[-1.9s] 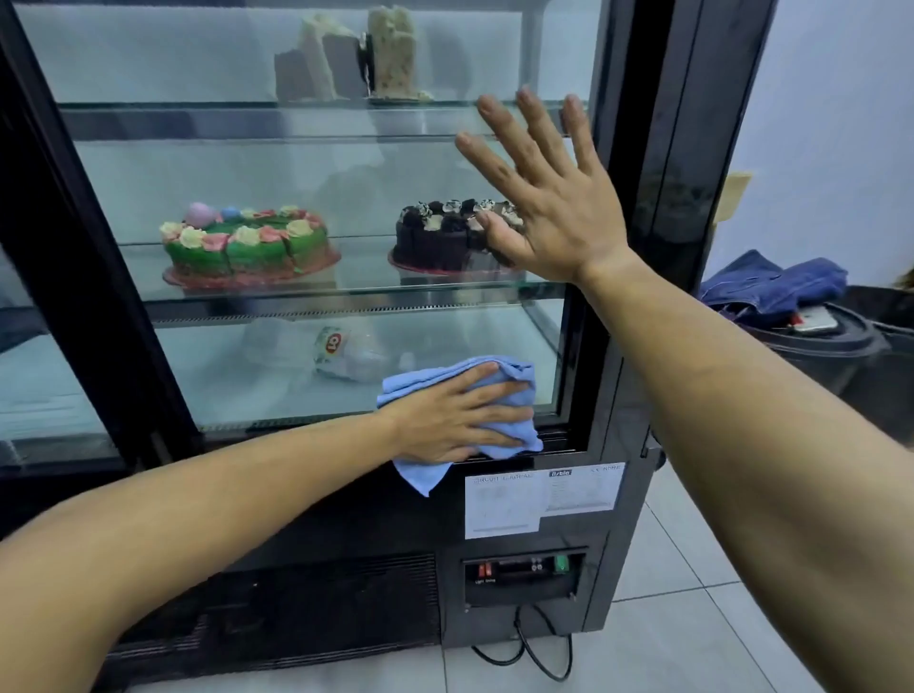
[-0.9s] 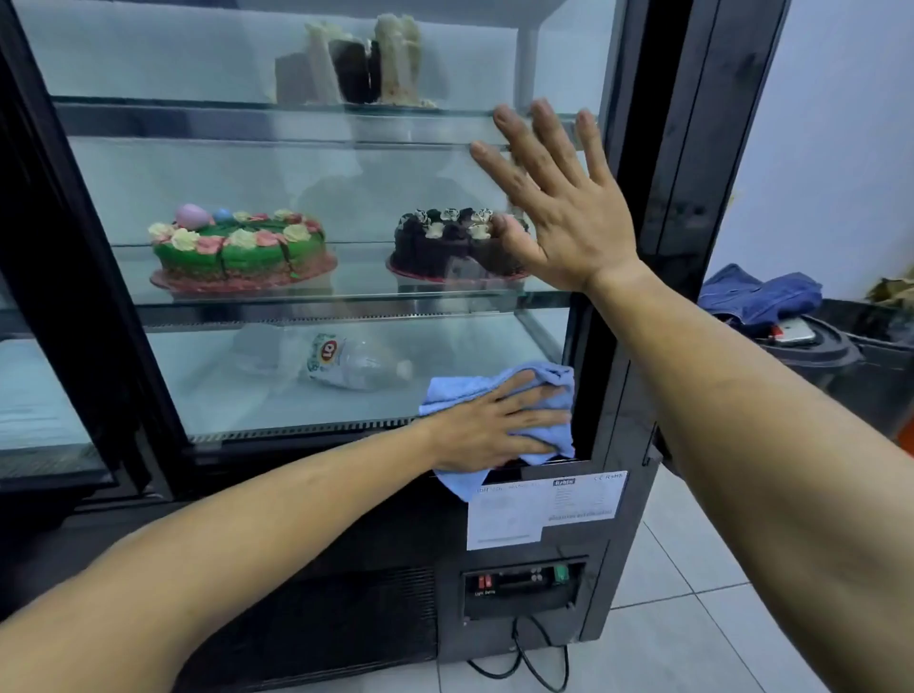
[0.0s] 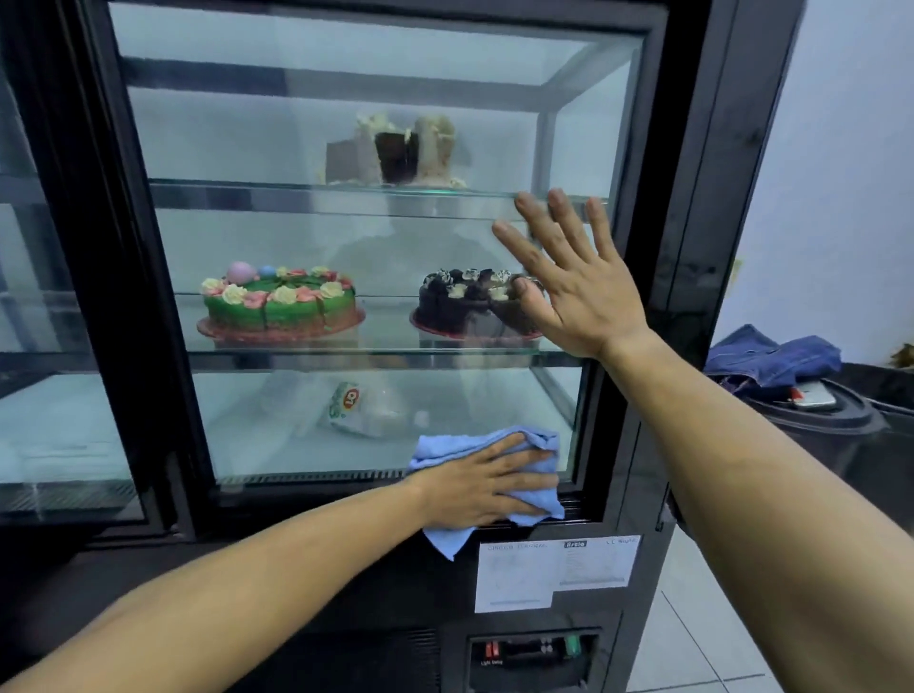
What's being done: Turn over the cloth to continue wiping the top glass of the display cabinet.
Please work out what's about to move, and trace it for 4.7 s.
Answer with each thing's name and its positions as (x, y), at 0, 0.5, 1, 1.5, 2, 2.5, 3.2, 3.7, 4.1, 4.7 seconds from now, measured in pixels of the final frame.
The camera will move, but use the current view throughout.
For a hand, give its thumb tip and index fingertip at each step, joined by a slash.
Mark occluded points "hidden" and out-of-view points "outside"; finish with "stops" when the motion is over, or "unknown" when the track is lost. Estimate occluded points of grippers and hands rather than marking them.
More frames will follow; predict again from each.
blue cloth: (486, 483) (536, 430) (559, 117) outside outside (635, 348) (634, 361) (650, 284) (654, 307) (644, 347)
left hand: (503, 505)/(545, 492) (560, 455)/(591, 436) (626, 120)/(636, 36) outside outside (675, 372)/(717, 340) (685, 393)/(718, 360) (697, 318)/(744, 278) (699, 347)/(741, 314) (687, 384)/(722, 356)
right hand: (523, 273)/(507, 215) (631, 205)/(636, 131) (669, 198)/(700, 125) (664, 203)/(698, 125) (710, 202)/(745, 150) (682, 427)/(680, 401) (732, 440)/(671, 429) (647, 453)/(686, 421) (599, 493)/(636, 450) (737, 120)/(753, 41)

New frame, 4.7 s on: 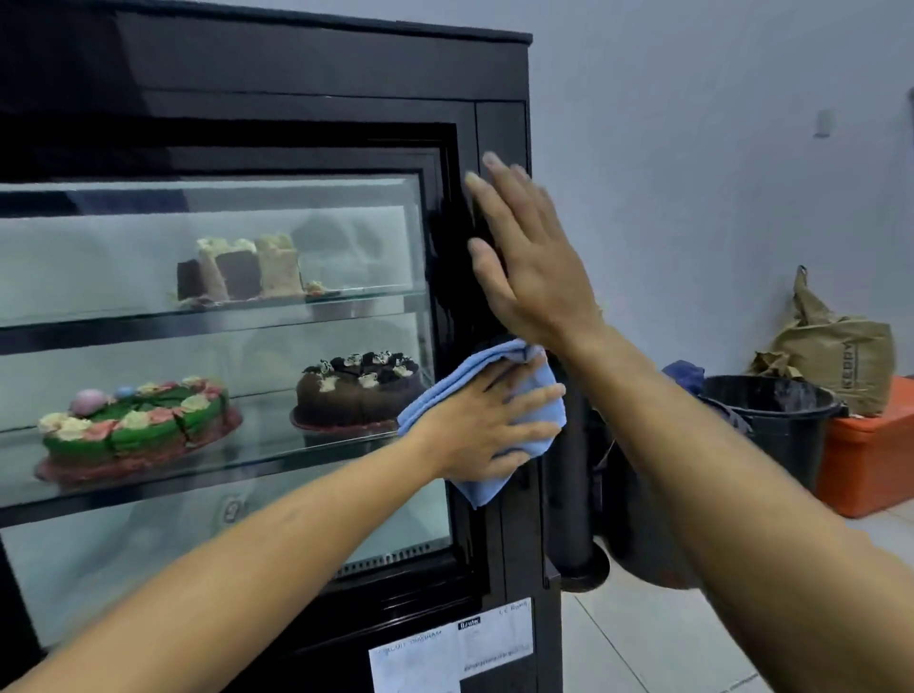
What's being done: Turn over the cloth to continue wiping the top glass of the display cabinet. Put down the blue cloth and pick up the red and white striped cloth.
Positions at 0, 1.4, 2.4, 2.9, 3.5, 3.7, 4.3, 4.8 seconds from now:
blue cloth: (488, 417) (486, 370) (446, 152) (399, 113) outside outside outside outside
left hand: (528, 446)/(553, 415) (527, 378)/(551, 338) (507, 160)/(515, 84) (417, 32)/outside outside outside outside outside
right hand: (486, 238)/(485, 180) (576, 382)/(593, 341) (500, 487)/(532, 444) (458, 21)/outside (435, 5)/outside outside outside outside

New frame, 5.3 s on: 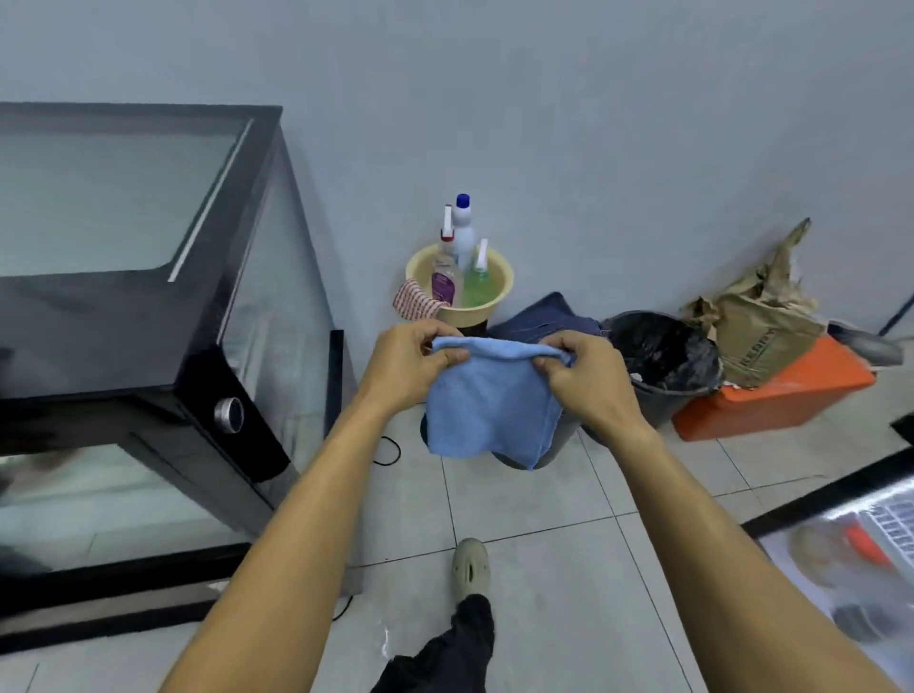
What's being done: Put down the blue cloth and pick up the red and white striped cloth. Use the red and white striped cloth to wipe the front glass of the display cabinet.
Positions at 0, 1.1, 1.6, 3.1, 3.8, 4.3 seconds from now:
blue cloth: (494, 399) (477, 307) (478, 310) stops
red and white striped cloth: (417, 302) (435, 296) (426, 304) (374, 217) (153, 220) (166, 188)
left hand: (461, 354)/(464, 347) (433, 289)/(433, 286) (416, 301)/(423, 290) (362, 191)/(370, 192) (83, 166)/(35, 170) (249, 220)/(207, 215)
right hand: (547, 358)/(532, 360) (495, 308)/(486, 291) (484, 319)/(476, 317) (386, 194)/(372, 209) (145, 155)/(133, 131) (252, 210)/(216, 200)

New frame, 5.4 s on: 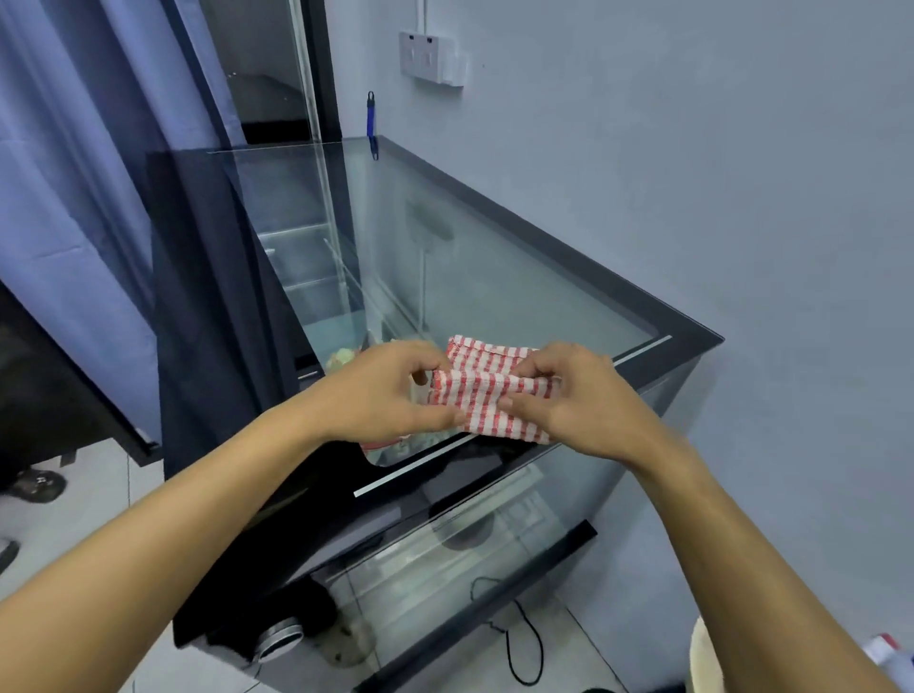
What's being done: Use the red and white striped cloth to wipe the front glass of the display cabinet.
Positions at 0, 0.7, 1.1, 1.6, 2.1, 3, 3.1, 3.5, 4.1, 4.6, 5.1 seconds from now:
red and white striped cloth: (493, 389) (494, 364) (478, 402) (455, 530) (426, 546) (317, 652) (316, 631) (307, 628) (428, 553) (514, 503) (523, 514)
left hand: (468, 415)/(458, 396) (448, 344)/(434, 333) (338, 440)/(326, 407) (295, 636)/(235, 582) (355, 656)/(326, 633) (353, 639)/(319, 630) (353, 640)/(320, 636) (352, 638)/(317, 635) (335, 671)/(311, 663) (314, 615)/(272, 607) (319, 610)/(285, 604)
right hand: (499, 398)/(511, 395) (464, 374)/(455, 337) (422, 421)/(426, 373) (423, 570)/(427, 508) (379, 566)/(405, 525) (287, 687)/(282, 648) (279, 671)/(252, 641) (258, 674)/(241, 642) (406, 568)/(450, 528) (506, 521)/(559, 470) (519, 540)/(564, 473)

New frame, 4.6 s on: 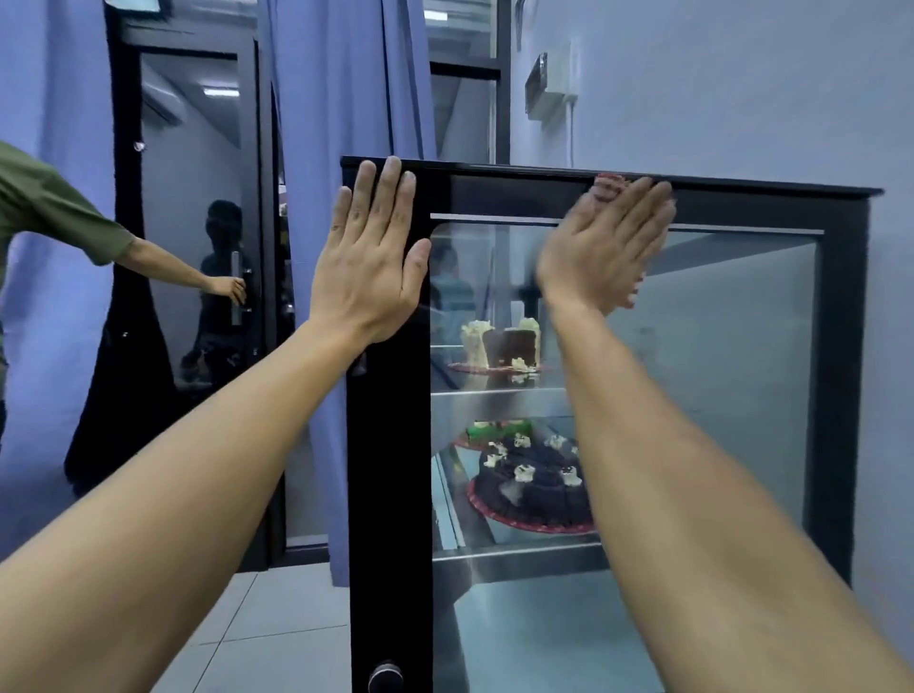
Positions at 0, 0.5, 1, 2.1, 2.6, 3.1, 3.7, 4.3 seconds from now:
red and white striped cloth: (614, 236) (624, 243) (609, 241) (678, 252) (752, 245) (735, 239) (703, 227) (625, 222)
left hand: (416, 240)/(397, 173) (420, 242)/(406, 175) (438, 251)/(412, 179) (438, 251)/(412, 182) (443, 257)/(409, 185) (444, 258)/(410, 184) (449, 262)/(409, 183) (449, 265)/(409, 185)
right hand: (596, 200)/(654, 181) (610, 212)/(661, 189) (594, 211)/(648, 184) (662, 220)/(719, 203) (743, 223)/(783, 195) (720, 228)/(751, 184) (681, 225)/(689, 181) (602, 230)/(611, 175)

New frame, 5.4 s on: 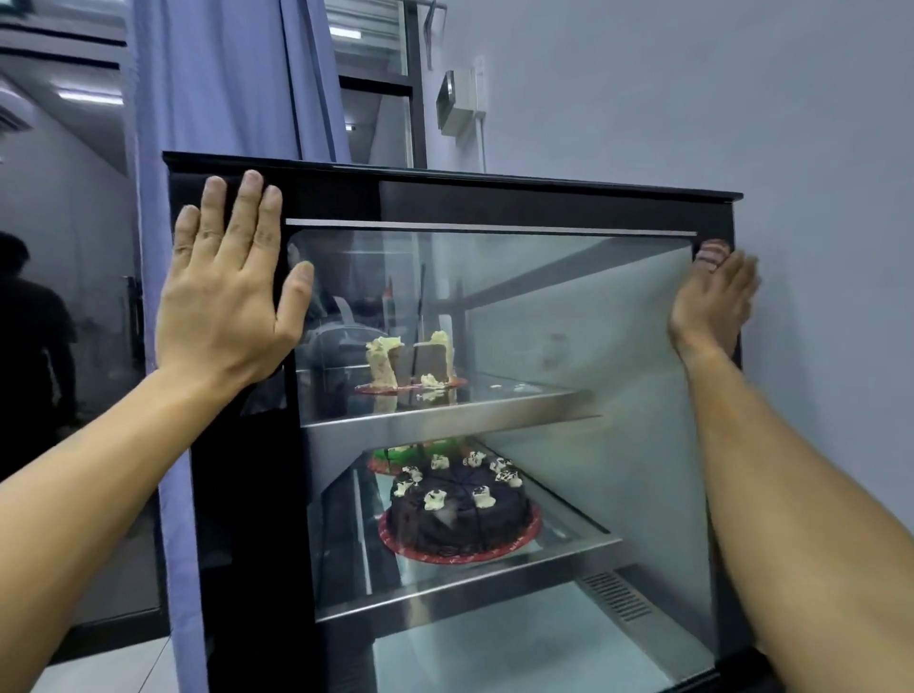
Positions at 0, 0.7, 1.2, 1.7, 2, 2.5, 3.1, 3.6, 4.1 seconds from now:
red and white striped cloth: (718, 283) (626, 274) (546, 266) (408, 271) (360, 266) (259, 317) (351, 263) (429, 269) (561, 350)
left hand: (296, 262)/(255, 184) (298, 260)/(258, 185) (307, 277)/(263, 186) (262, 272)/(307, 215) (230, 241)/(292, 202) (227, 233)/(285, 186) (243, 241)/(285, 183) (267, 239)/(282, 186) (281, 255)/(269, 190)

